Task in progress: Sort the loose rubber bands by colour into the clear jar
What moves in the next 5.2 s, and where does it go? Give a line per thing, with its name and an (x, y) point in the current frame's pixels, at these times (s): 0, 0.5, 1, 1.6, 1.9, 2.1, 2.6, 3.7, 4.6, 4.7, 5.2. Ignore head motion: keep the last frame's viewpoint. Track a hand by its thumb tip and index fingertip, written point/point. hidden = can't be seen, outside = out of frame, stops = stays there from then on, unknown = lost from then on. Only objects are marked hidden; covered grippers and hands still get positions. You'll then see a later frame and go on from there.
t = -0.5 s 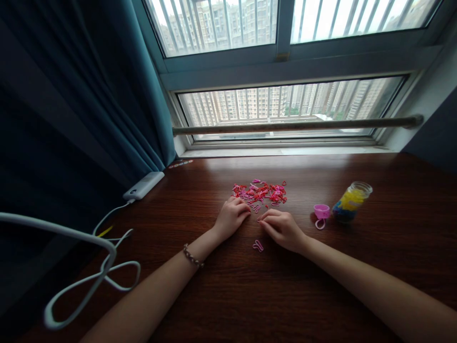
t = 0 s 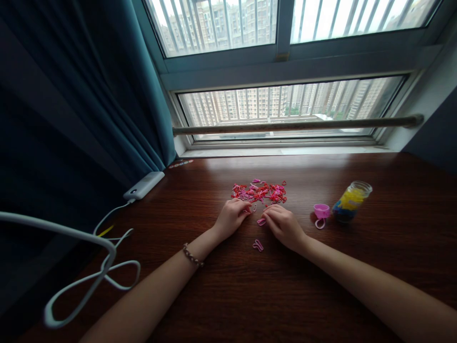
left hand: (249, 212)/(253, 208) (248, 210)/(250, 202) (258, 230)/(261, 228) (244, 210)/(250, 207) (244, 209)/(249, 206) (244, 209)/(248, 207) (266, 249)/(271, 239) (231, 197)/(232, 195) (227, 196)/(226, 193) (226, 199)/(225, 195) (229, 198)/(230, 198)
right hand: (265, 216)/(260, 221) (269, 211)/(261, 209) (272, 209)/(266, 209) (284, 196)/(279, 197) (288, 194)/(285, 193) (285, 195)/(282, 193) (281, 203)/(277, 200) (261, 246)/(252, 247) stops

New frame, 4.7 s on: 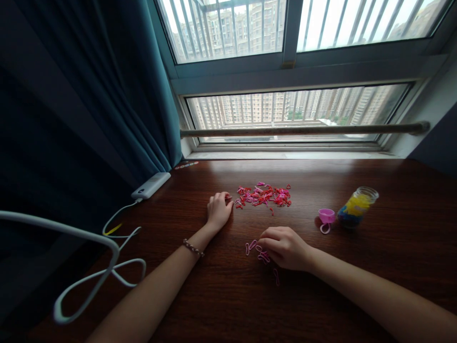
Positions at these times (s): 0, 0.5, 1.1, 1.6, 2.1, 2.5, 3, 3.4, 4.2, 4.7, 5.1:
heart-shaped pink rubber band: hidden hidden hidden (237, 201) (254, 276) (245, 279) stops
left hand: (232, 201)/(231, 197) (234, 200)/(235, 200) (239, 201)/(237, 202) (240, 198)/(239, 200) (273, 258)/(273, 261) (267, 238)/(271, 236) (253, 210)/(257, 206) (240, 198)/(242, 196) (248, 201)/(249, 197) (246, 198)/(248, 197) (266, 229)/(269, 230)
right hand: (266, 248)/(258, 248) (265, 250)/(258, 248) (266, 249)/(257, 249) (267, 243)/(259, 244) (288, 202)/(283, 197) (287, 203)/(281, 196) (290, 205)/(285, 203) (288, 205)/(280, 205) (292, 196)/(288, 196) (267, 249)/(256, 245) (282, 208)/(275, 206)

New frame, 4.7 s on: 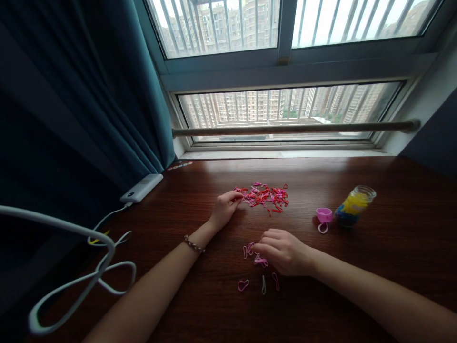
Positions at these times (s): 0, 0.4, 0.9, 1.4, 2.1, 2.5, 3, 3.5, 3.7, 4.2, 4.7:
light pink rubber band: hidden hidden hidden hidden (245, 198) (272, 231) (264, 241) stops
left hand: (243, 199)/(245, 199) (264, 232)/(267, 233) (243, 205)/(247, 198) (243, 204)/(246, 202) (242, 201)/(246, 199) (271, 231)/(271, 229) (262, 227)/(262, 226) (242, 204)/(248, 201) (242, 204)/(247, 199) (240, 202)/(243, 198) (239, 197)/(237, 198)
right hand: (265, 252)/(254, 249) (280, 209)/(273, 207) (276, 212)/(271, 205) (279, 208)/(273, 207) (283, 203)/(278, 198) (282, 201)/(280, 201) (284, 200)/(281, 204) (262, 247)/(257, 248) (272, 220)/(267, 223) (284, 200)/(279, 197) (285, 201)/(280, 197)

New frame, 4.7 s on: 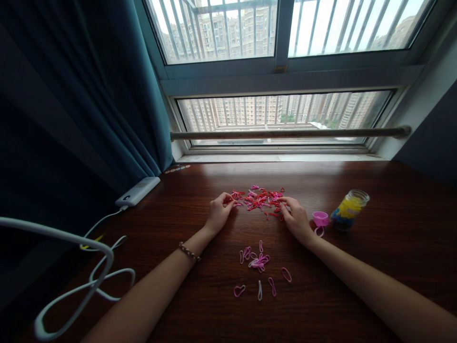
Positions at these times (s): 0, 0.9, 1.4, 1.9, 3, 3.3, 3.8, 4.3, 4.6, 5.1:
left hand: (236, 201)/(234, 202) (241, 207)/(244, 208) (240, 206)/(243, 206) (239, 207)/(242, 205) (239, 204)/(240, 206) (245, 209)/(246, 209) (251, 215)/(251, 219) (233, 212)/(231, 212) (235, 215)/(233, 218) (254, 251)/(254, 251)
right hand: (282, 204)/(277, 201) (281, 207)/(273, 202) (284, 205)/(275, 203) (286, 201)/(282, 199) (288, 197)/(285, 198) (288, 197)/(285, 200) (282, 201)/(280, 203) (262, 237)/(257, 234) (284, 205)/(276, 201) (283, 209)/(275, 200)

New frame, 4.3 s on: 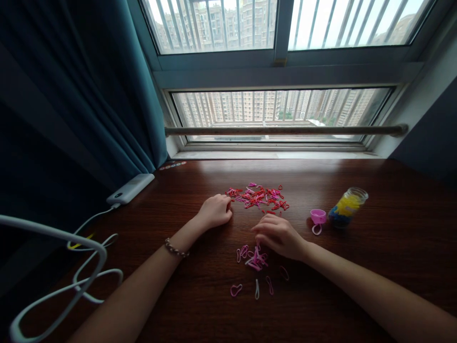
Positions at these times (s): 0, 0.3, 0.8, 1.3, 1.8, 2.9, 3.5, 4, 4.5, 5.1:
left hand: (230, 209)/(228, 210) (232, 213)/(230, 215) (251, 249)/(251, 249) (232, 202)/(239, 197) (230, 207)/(242, 201) (237, 205)/(236, 207) (261, 253)/(265, 257) (238, 206)/(241, 202) (236, 205)/(240, 197) (237, 203)/(238, 203)
right hand: (260, 236)/(254, 233) (282, 203)/(274, 199) (281, 206)/(272, 197) (281, 203)/(274, 198) (283, 202)/(279, 200) (269, 212)/(262, 203) (275, 205)/(269, 204) (269, 218)/(262, 216) (259, 242)/(251, 234) (265, 214)/(262, 202)

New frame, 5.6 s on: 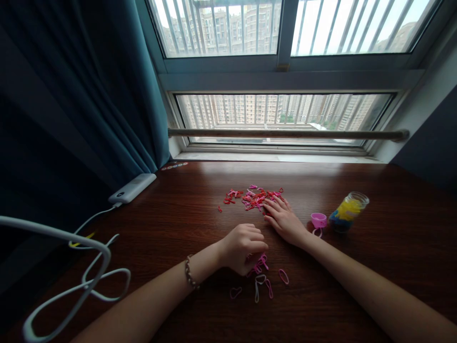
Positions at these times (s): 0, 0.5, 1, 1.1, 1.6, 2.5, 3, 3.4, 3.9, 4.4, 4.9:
left hand: (260, 256)/(265, 256) (258, 262)/(263, 261) (253, 228)/(250, 229) (246, 214)/(245, 213) (238, 205)/(241, 196) (233, 202)/(232, 203) (232, 200)/(232, 203) (242, 207)/(242, 204) (265, 259)/(264, 258) (242, 210)/(251, 206) (241, 211)/(248, 209)
right hand: (266, 217)/(261, 205) (268, 216)/(261, 207) (270, 212)/(264, 208) (273, 210)/(266, 209) (258, 263)/(256, 262) (260, 247)/(257, 248) (259, 248)/(257, 249) (270, 214)/(264, 213) (264, 221)/(258, 209) (273, 210)/(266, 209) (259, 257)/(264, 263)

